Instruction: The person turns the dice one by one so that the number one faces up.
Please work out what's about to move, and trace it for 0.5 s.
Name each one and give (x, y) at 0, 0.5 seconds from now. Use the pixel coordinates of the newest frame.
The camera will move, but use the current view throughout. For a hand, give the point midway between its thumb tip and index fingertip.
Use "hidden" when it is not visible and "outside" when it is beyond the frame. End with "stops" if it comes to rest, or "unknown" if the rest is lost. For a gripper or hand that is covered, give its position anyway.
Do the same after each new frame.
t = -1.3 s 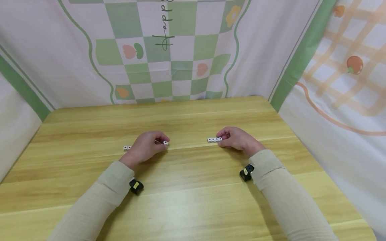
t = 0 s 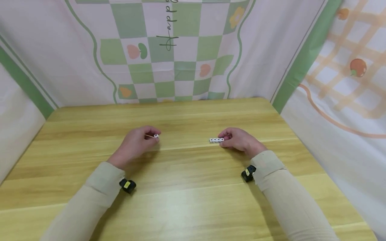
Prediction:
small white die: (156, 136) (137, 133)
left hand: (168, 137) (148, 135)

